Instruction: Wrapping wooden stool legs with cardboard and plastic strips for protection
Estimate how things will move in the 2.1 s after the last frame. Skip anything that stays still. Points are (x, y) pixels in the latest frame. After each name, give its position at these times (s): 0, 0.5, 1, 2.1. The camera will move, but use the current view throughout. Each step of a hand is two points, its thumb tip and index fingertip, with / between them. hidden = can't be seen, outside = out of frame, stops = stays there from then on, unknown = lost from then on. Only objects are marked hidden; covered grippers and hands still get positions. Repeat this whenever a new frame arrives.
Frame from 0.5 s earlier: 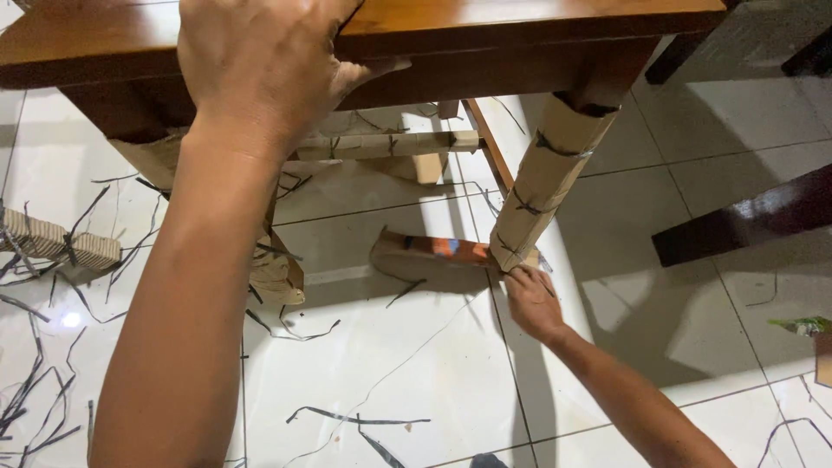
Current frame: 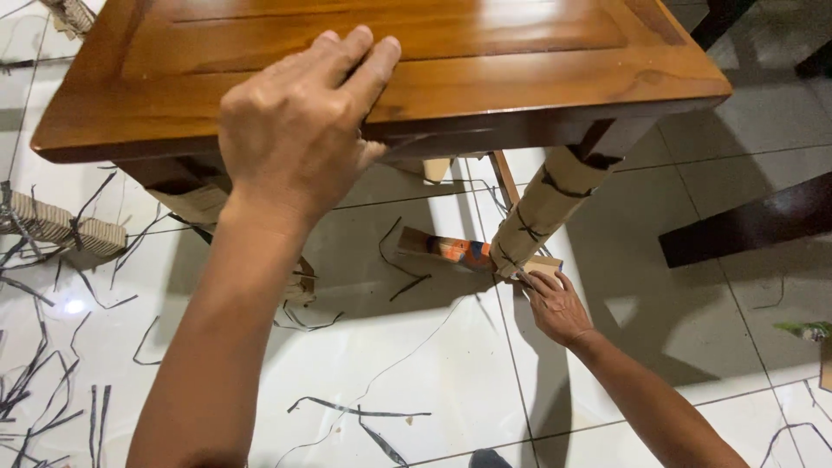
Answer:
wooden stool with wrapped legs: (390, 91) (401, 108) (414, 120) (433, 133)
left hand: (375, 150)/(390, 47) (370, 183)/(395, 97) (375, 202)/(394, 111) (189, 243)/(87, 230)
right hand: (532, 294)/(520, 277) (530, 298)/(516, 279) (428, 242)/(428, 236) (435, 199)/(436, 197)

